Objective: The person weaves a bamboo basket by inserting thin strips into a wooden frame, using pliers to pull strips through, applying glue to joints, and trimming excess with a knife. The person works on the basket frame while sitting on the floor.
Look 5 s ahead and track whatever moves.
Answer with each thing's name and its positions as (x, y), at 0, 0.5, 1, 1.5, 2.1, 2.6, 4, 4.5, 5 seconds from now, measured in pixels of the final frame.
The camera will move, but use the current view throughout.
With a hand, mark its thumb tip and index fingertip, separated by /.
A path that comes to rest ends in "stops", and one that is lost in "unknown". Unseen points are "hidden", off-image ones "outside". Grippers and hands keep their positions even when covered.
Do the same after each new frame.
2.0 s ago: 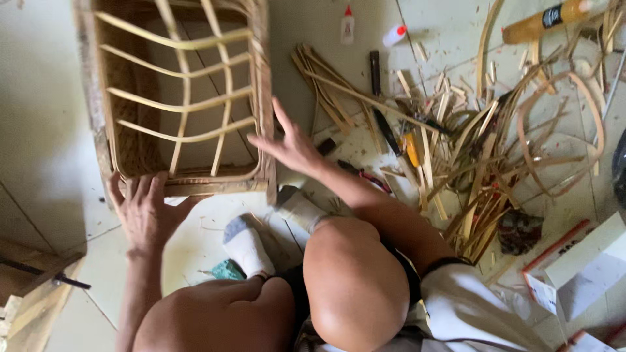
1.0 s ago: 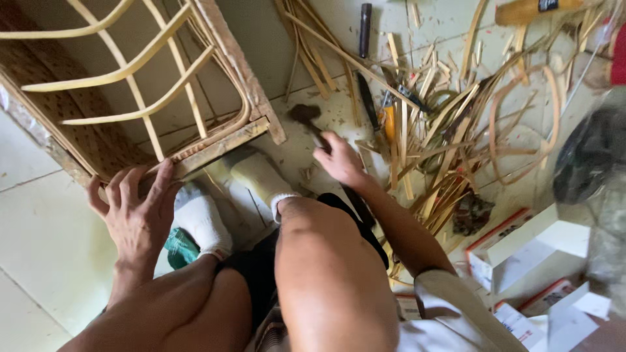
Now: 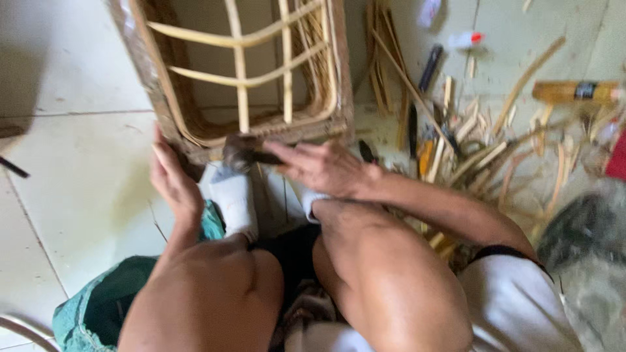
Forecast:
wooden frame with woven bamboo basket: (245, 59) (239, 39) (216, 32) (226, 39) outside (211, 2) (214, 39) (219, 65) (203, 36)
dark-handled hammer: (262, 156) (173, 74) (336, 72) (355, 55) hidden hidden outside stops
red-handled pliers: (367, 153) (367, 153) (367, 153) (367, 153) (367, 153) (367, 153) (367, 153) (364, 177) (365, 168)
left hand: (163, 151)/(146, 128) (157, 143)/(171, 120) (236, 161)/(223, 133) (232, 160)/(220, 139) (237, 161)/(221, 135) (178, 140)/(150, 119) (162, 125)/(140, 106) (181, 166)/(167, 151) (227, 170)/(212, 154)
right hand: (284, 173)/(268, 142) (204, 100)/(188, 67) (338, 107)/(334, 90) (363, 78)/(363, 59) outside outside (334, 41)/(334, 30) (357, 186)/(367, 175) (356, 178)/(365, 175)

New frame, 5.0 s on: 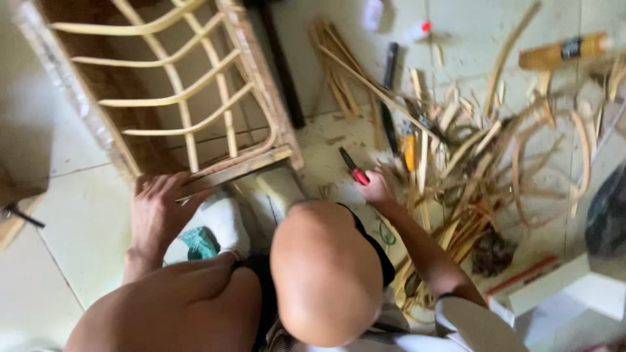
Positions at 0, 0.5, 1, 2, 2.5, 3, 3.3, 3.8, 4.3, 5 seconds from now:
wooden frame with woven bamboo basket: (161, 78) (179, 71) (183, 69) (172, 63) (169, 67) (165, 64) (177, 68) (180, 68) (179, 60) (173, 64)
red-handled pliers: (356, 170) (256, 26) outside outside (55, 10) (64, 25) (91, 63) (115, 105) (122, 120) outside
left hand: (204, 191)/(187, 178) (64, 52)/(45, 40) (85, 42)/(65, 22) (104, 73)/(83, 49) (103, 75)/(85, 52) (112, 109)/(101, 84) (132, 121)/(118, 101) (148, 164)/(136, 141) (152, 161)/(143, 143) (82, 35)/(70, 18)
right hand: (353, 182)/(364, 178) (300, 77)/(282, 57) (144, 11)/(150, 11) (162, 29)/(162, 32) (169, 47)/(167, 45) (182, 61)/(181, 61) (186, 84)/(191, 83) (203, 114)/(212, 116) (211, 133)/(210, 134) outside

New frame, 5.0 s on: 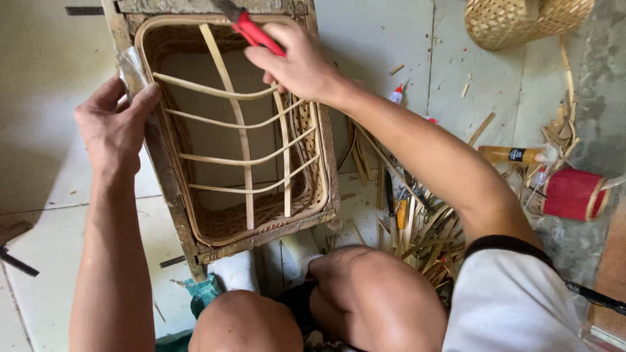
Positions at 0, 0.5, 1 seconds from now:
red-handled pliers: (248, 28) (294, 64) (261, 75)
left hand: (153, 92)/(137, 70) (173, 196)/(156, 187) (193, 24)/outside
right hand: (247, 59)/(250, 56) (285, 87)/(274, 71) (259, 92)/(253, 83)

